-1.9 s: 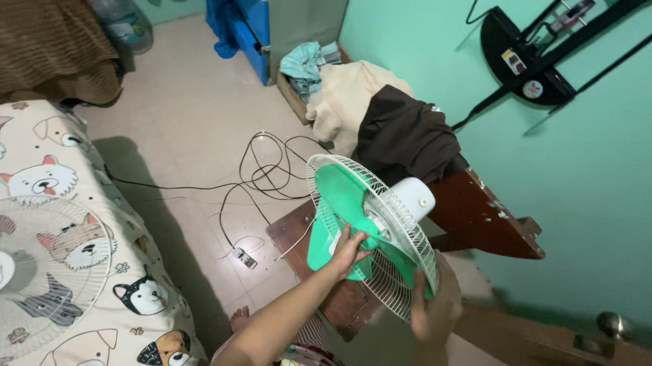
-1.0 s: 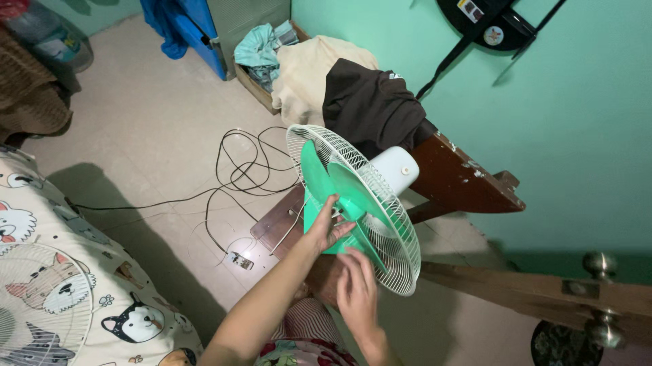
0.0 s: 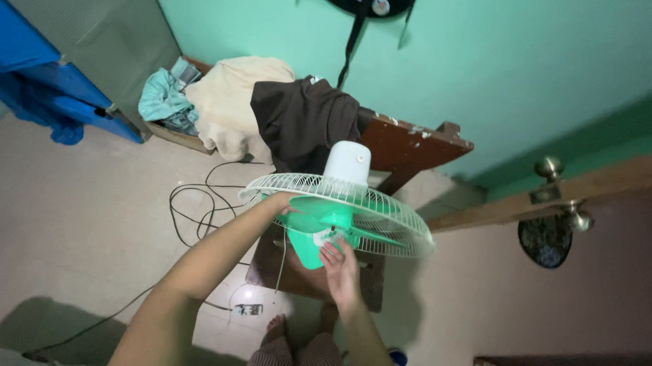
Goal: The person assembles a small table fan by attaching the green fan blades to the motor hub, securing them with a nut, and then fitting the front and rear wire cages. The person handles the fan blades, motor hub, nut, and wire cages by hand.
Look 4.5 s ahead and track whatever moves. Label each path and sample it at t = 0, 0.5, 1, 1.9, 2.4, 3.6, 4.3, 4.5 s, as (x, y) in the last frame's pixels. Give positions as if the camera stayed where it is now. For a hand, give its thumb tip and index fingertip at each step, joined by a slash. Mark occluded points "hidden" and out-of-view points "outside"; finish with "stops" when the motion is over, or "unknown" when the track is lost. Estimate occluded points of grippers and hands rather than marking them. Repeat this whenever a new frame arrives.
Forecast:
green three-blade fan propeller: (335, 219) (337, 228) (337, 227) (342, 225) (334, 225) (328, 233) (322, 229) (317, 224)
left hand: (315, 221)/(327, 214) (333, 222)/(344, 216) (334, 221)/(344, 217) (301, 196)/(314, 198) (281, 257)/(286, 248) (305, 264)/(306, 247) (329, 239)/(315, 217) (327, 240)/(319, 217)
right hand: (345, 244)/(337, 238) (355, 229)/(324, 230) (354, 224)/(332, 230) (349, 229)/(338, 232) (331, 258)/(347, 240) (374, 262)/(402, 238) (332, 255)/(333, 222) (322, 244)/(327, 215)

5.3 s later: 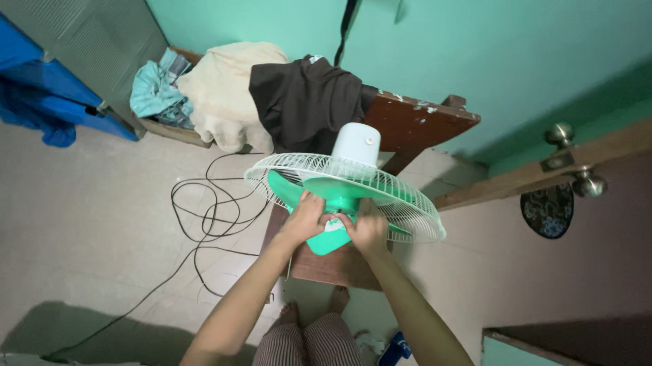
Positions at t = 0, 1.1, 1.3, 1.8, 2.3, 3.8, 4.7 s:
green three-blade fan propeller: (339, 204) (345, 205) (344, 202) (340, 197) (345, 197) (342, 210) (331, 192)
left hand: (332, 219)/(328, 197) (326, 222)/(331, 192) (335, 221)/(334, 190) (341, 208)/(340, 185) (346, 198)/(342, 184) (335, 207)/(318, 192) (352, 194)/(307, 192)
right hand: (335, 213)/(362, 193) (344, 217)/(360, 191) (345, 216)/(356, 194) (357, 190)/(358, 184) (357, 186)/(359, 183) (353, 221)/(358, 203) (335, 173)/(329, 169)

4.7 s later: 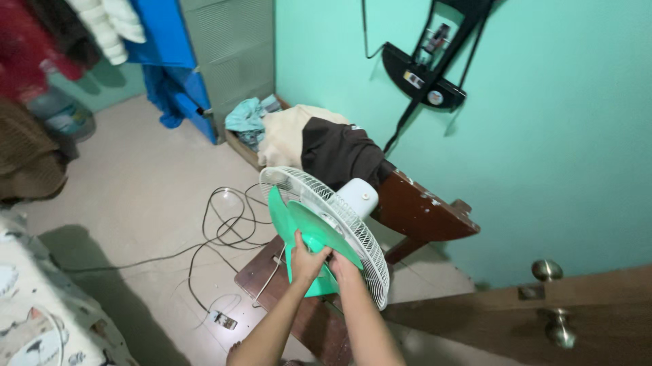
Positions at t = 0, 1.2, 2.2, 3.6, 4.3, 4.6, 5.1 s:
green three-blade fan propeller: (319, 242) (301, 253) (221, 276) outside outside outside outside
left hand: (331, 248)/(297, 229) (322, 264)/(289, 238) (258, 290)/(228, 274) outside outside outside (206, 261)/(206, 251)
right hand: (331, 229)/(328, 225) (323, 238)/(317, 238) (321, 245)/(310, 244) outside outside (66, 340)/(73, 327) (250, 268)/(252, 261)

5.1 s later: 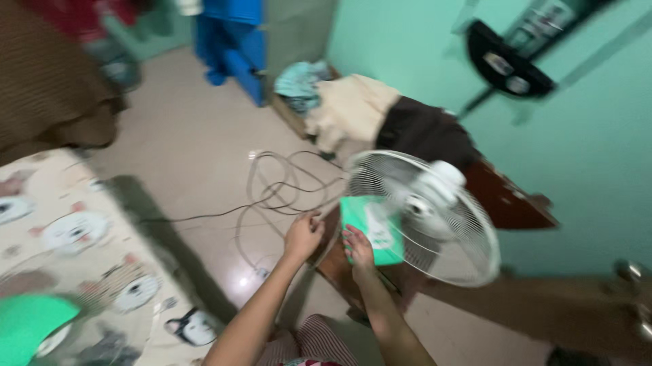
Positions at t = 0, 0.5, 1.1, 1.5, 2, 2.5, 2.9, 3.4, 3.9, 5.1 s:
table fan body with white rear wire cage: (424, 206) (424, 206) (424, 206) (431, 201) (432, 203) (442, 201) (457, 196) (444, 196) stops
white plastic retaining nut: (418, 207) (422, 208) (419, 207) (422, 206) (422, 208) (428, 207) (428, 207) (431, 207) hidden (434, 205)
left hand: (321, 224)/(317, 214) (434, 221)/(415, 202) (435, 209)/(410, 200) (437, 210)/(413, 203) (434, 212)/(410, 205) (430, 208)/(423, 194) (456, 187)/(478, 158) (453, 185)/(464, 178) (466, 187)/(457, 181) (468, 188)/(453, 179)
right hand: (350, 234)/(348, 227) (435, 242)/(427, 237) (448, 244)/(439, 247) (487, 200)/(502, 176) (477, 203)/(483, 181) (494, 215)/(502, 199) (433, 230)/(423, 228) (435, 211)/(421, 206) (425, 198)/(428, 202) (417, 201)/(434, 209)

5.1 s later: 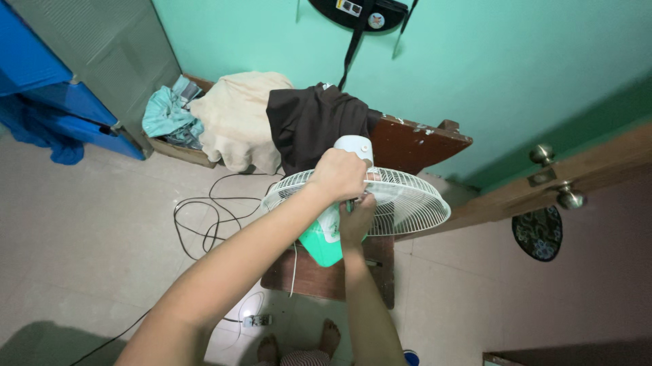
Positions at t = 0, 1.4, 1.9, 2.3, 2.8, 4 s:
right hand: (339, 200)/(358, 198) (354, 198)/(363, 197) (354, 194)/(356, 193) (368, 203)/(357, 204) (346, 195)/(361, 193) (363, 193)/(348, 195)

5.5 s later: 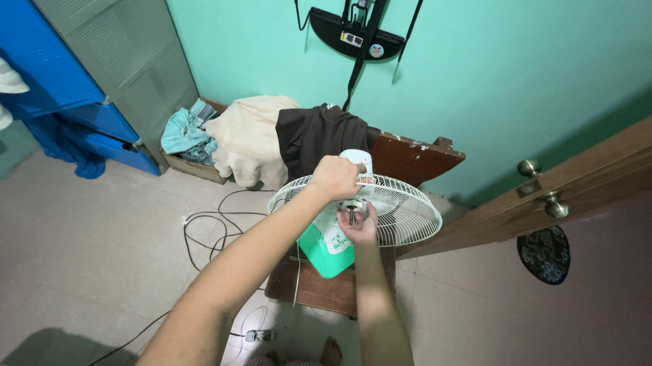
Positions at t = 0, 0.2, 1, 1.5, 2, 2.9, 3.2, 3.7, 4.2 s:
left hand: (369, 184)/(359, 175) (370, 184)/(360, 175) (370, 186)/(360, 176) (367, 186)/(360, 175) (364, 181)/(360, 174) (356, 185)/(360, 175) stops
right hand: (368, 205)/(356, 210) (362, 203)/(354, 204) (363, 206)/(348, 207) (359, 205)/(365, 205) (360, 206)/(352, 208) (364, 208)/(350, 210) (352, 205)/(355, 204) (365, 212)/(347, 215) (371, 210)/(359, 214)

